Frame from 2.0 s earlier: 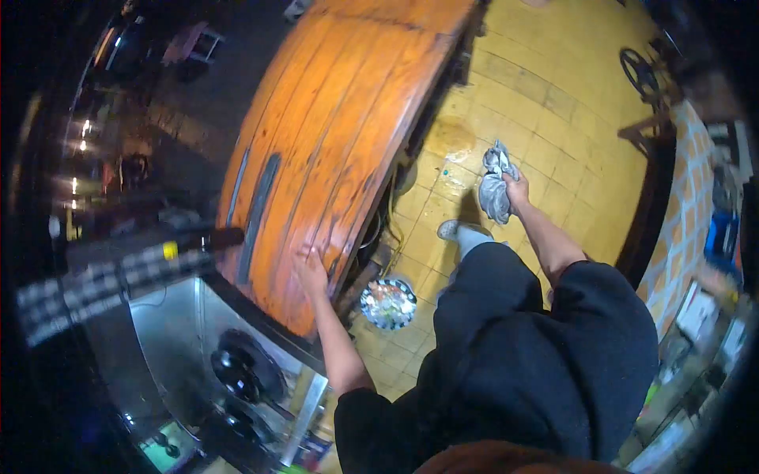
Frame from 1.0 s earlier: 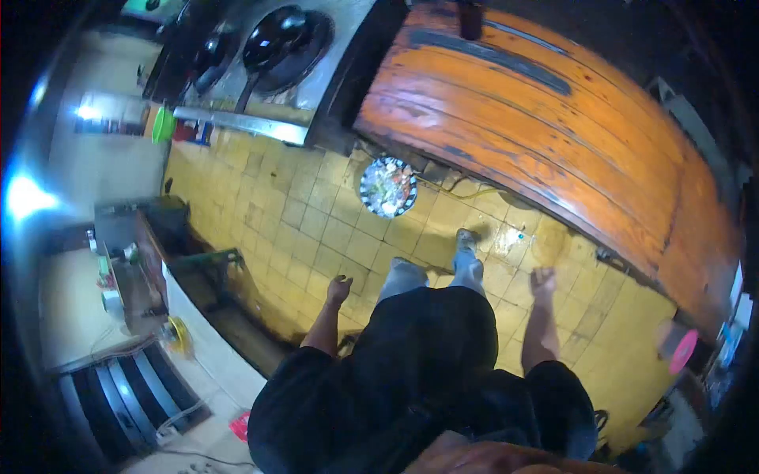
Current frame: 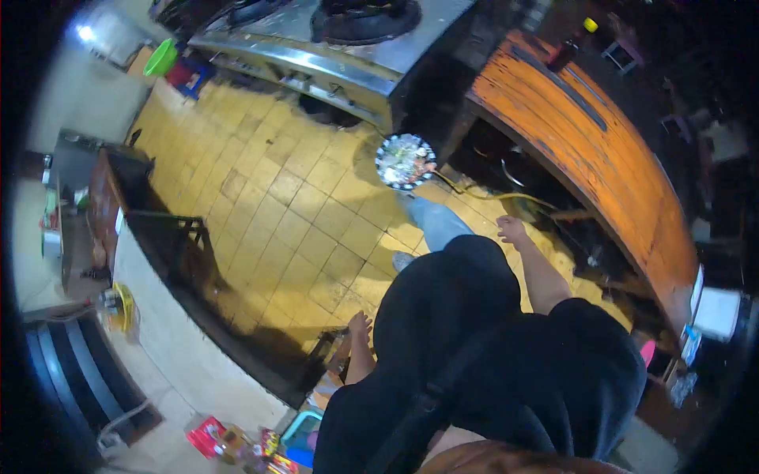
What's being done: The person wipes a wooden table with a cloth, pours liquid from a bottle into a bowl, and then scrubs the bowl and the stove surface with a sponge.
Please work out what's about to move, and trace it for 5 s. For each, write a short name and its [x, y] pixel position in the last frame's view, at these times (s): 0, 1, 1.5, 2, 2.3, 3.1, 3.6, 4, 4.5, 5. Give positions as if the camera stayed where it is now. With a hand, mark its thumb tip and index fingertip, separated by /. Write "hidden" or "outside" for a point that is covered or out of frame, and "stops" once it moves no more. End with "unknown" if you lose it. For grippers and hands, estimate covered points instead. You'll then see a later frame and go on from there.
orange plastic bowl: hidden hidden hidden [422, 167] [269, 140] [139, 180] [117, 151] [116, 132] [113, 113] [117, 87]
left hand: [360, 307]/[360, 305] [361, 248]/[360, 249] [359, 229]/[358, 234] [294, 226]/[296, 233] [227, 115]/[235, 115] [127, 79]/[139, 82] [107, 89]/[117, 92] [107, 76]/[112, 82] [101, 70]/[107, 73] [109, 56]/[111, 60]
right hand: [497, 216]/[496, 216] [471, 176]/[477, 175] [472, 170]/[477, 166] [417, 182]/[420, 183] [280, 145]/[283, 145] [145, 169]/[146, 169] [121, 147]/[123, 146] [119, 128]/[121, 127] [116, 110]/[118, 109] [118, 87]/[120, 87]

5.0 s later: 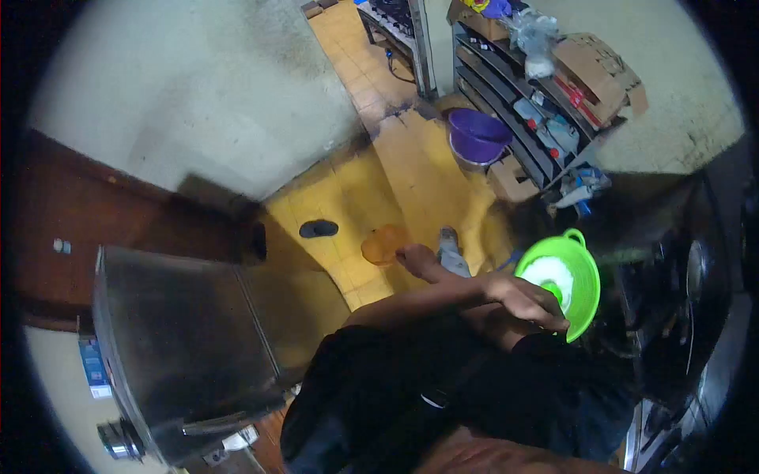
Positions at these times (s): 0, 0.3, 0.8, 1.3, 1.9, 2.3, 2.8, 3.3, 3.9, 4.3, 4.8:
orange plastic bowl: [385, 244] [389, 140] [370, 48] [347, 27] [315, 13] [305, 7] outside outside outside outside outside
left hand: [569, 322]/[548, 334] [542, 121]/[531, 153] outside/[438, 17] outside outside outside outside outside outside outside outside
right hand: [396, 255]/[398, 252] [397, 152]/[399, 151] [376, 56]/[379, 55] [351, 29]/[354, 30] [318, 13]/[319, 13] [308, 7]/[310, 7] outside outside outside outside outside

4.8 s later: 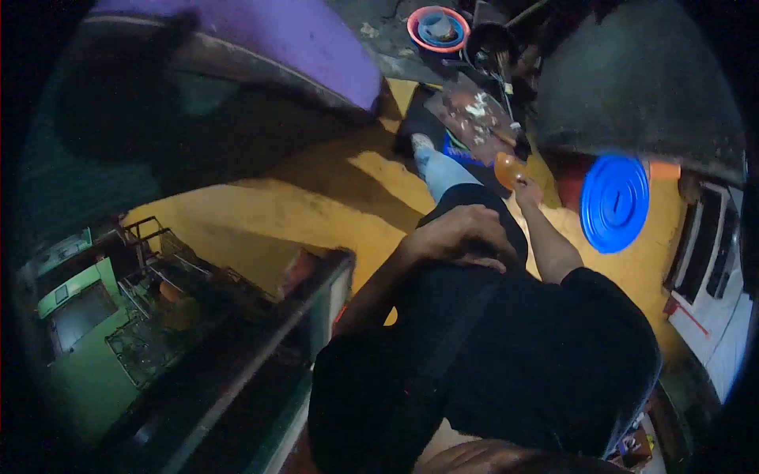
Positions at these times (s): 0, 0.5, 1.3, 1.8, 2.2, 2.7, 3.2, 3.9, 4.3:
orange plastic bowl: [510, 171] [469, 50] outside outside outside outside outside outside outside
left hand: [501, 266]/[511, 257] [422, 38]/[430, 36] outside outside outside outside outside outside outside
right hand: [514, 178]/[519, 176] [469, 59]/[478, 61] outside outside outside outside outside outside unknown

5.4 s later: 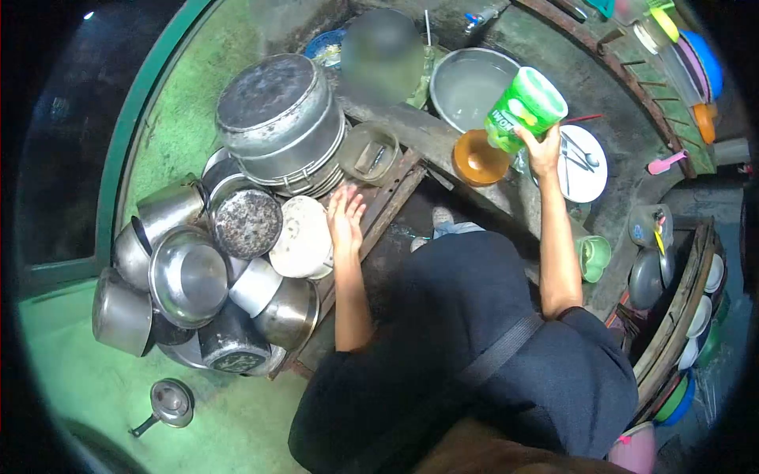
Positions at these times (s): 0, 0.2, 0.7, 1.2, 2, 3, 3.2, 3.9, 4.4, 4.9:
orange plastic bowl: [480, 158] [480, 158] [480, 158] [480, 158] [480, 158] [480, 158] [480, 158] [482, 157] [479, 158] [444, 157]
green dish soap bottle: [523, 111] [523, 110] [530, 119] [534, 111] [526, 105] [521, 105] [524, 108] [521, 101] [512, 94] [454, 95]
left hand: [343, 189]/[345, 183] [345, 193]/[347, 187] [377, 178]/[379, 174] [384, 177]/[387, 175] [381, 177]/[383, 173] [389, 195]/[379, 166] [387, 195]/[377, 164] [470, 175]/[461, 173] [467, 169]/[462, 163] [431, 173]/[428, 168]
right hand: [518, 124]/[538, 102] [517, 119]/[535, 101] [524, 126]/[543, 109] [530, 123]/[549, 105] [523, 114]/[543, 98] [522, 120]/[541, 105] [528, 119]/[545, 105] [518, 109]/[532, 94] [509, 103]/[520, 86] [453, 96]/[460, 84]

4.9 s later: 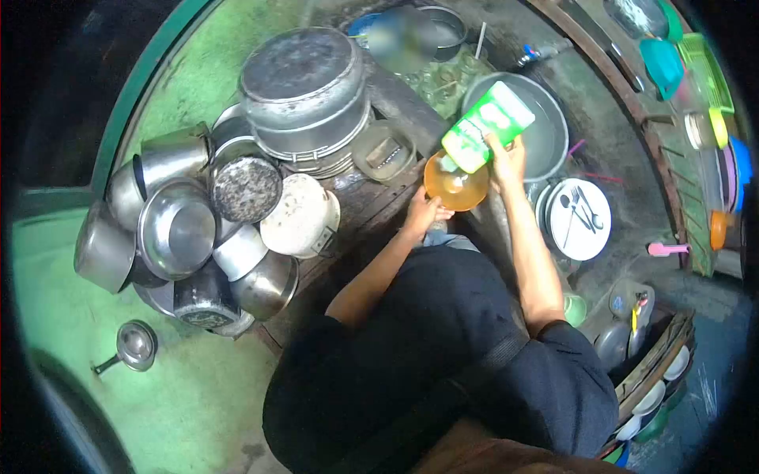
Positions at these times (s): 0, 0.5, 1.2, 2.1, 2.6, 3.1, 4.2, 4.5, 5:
orange plastic bowl: [457, 181] [385, 201] [396, 223] [516, 295] [523, 352] [493, 392] outside outside outside
green dish soap bottle: [486, 128] [375, 153] [377, 155] [397, 174] [397, 174] hidden hidden hidden hidden
dark green scouring sponge: hidden hidden hidden [568, 315] [586, 364] [530, 456] outside outside outside
left hand: [439, 193]/[437, 186] [382, 219]/[381, 211] [394, 233]/[394, 223] [484, 280]/[485, 271] [507, 330]/[511, 325] [492, 371]/[495, 367] outside outside outside
right hand: [485, 130]/[496, 118] [385, 134]/[374, 140] [385, 136]/[385, 145] [559, 305]/[560, 302] [579, 335]/[582, 327] [538, 417]/[543, 419] outside outside outside

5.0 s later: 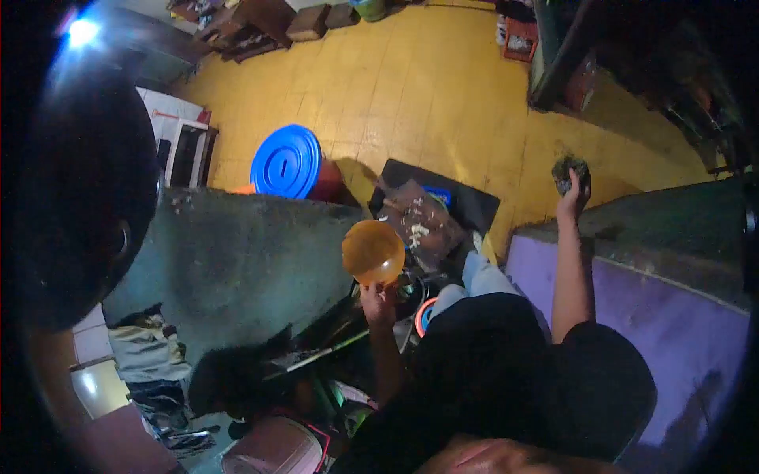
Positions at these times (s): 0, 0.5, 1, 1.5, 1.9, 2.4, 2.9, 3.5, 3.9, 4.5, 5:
orange plastic bowl: [374, 252] [354, 147] [396, 21] [310, 13] [248, 53] [188, 131] [166, 210] [165, 297] [170, 345] [186, 400] [182, 417]
dark green scouring sponge: [570, 175] [584, 172] [577, 118] outside outside [238, 45] [167, 141] [144, 256] [156, 323] [163, 367] [169, 360]
left hand: [394, 278]/[384, 275] [358, 175]/[348, 164] [391, 34]/[388, 32] [306, 22]/[303, 24] [249, 57]/[248, 62] [192, 130]/[193, 135] [168, 205]/[171, 209] [165, 292]/[170, 297] [170, 344]/[175, 347] [187, 401]/[189, 402] [184, 419]/[185, 419]
right hand: [573, 167]/[578, 160] [587, 163]/[592, 168] [579, 106]/[588, 116] outside outside [233, 45]/[237, 46] [162, 138]/[165, 143] [140, 254]/[143, 258] [152, 326]/[157, 326] [160, 368]/[163, 368] [167, 360]/[169, 359]

